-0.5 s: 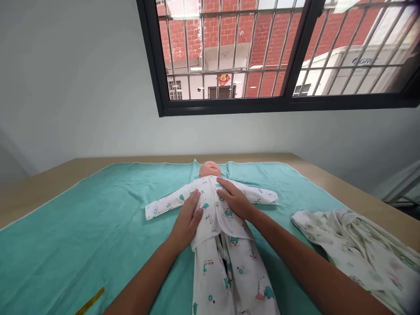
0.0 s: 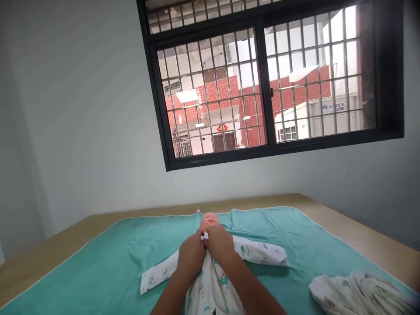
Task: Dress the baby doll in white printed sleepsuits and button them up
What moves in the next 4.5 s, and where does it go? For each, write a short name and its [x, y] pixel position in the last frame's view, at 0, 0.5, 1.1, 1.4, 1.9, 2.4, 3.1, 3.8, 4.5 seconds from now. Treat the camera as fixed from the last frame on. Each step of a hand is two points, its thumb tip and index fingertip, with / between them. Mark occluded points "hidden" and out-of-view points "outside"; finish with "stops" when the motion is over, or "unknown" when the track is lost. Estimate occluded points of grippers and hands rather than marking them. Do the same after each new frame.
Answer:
white sleepsuit with teal prints: [213, 284] [214, 289] [218, 291] [217, 294] [217, 295] [216, 296] [216, 291] stops
left hand: [200, 241]/[203, 241] [204, 239]/[209, 237] [211, 238]/[212, 230] [207, 237]/[209, 238] [205, 243]/[210, 243] [208, 262]/[213, 251] [211, 253]/[211, 254] [211, 244]/[210, 252] [209, 246]/[207, 255]

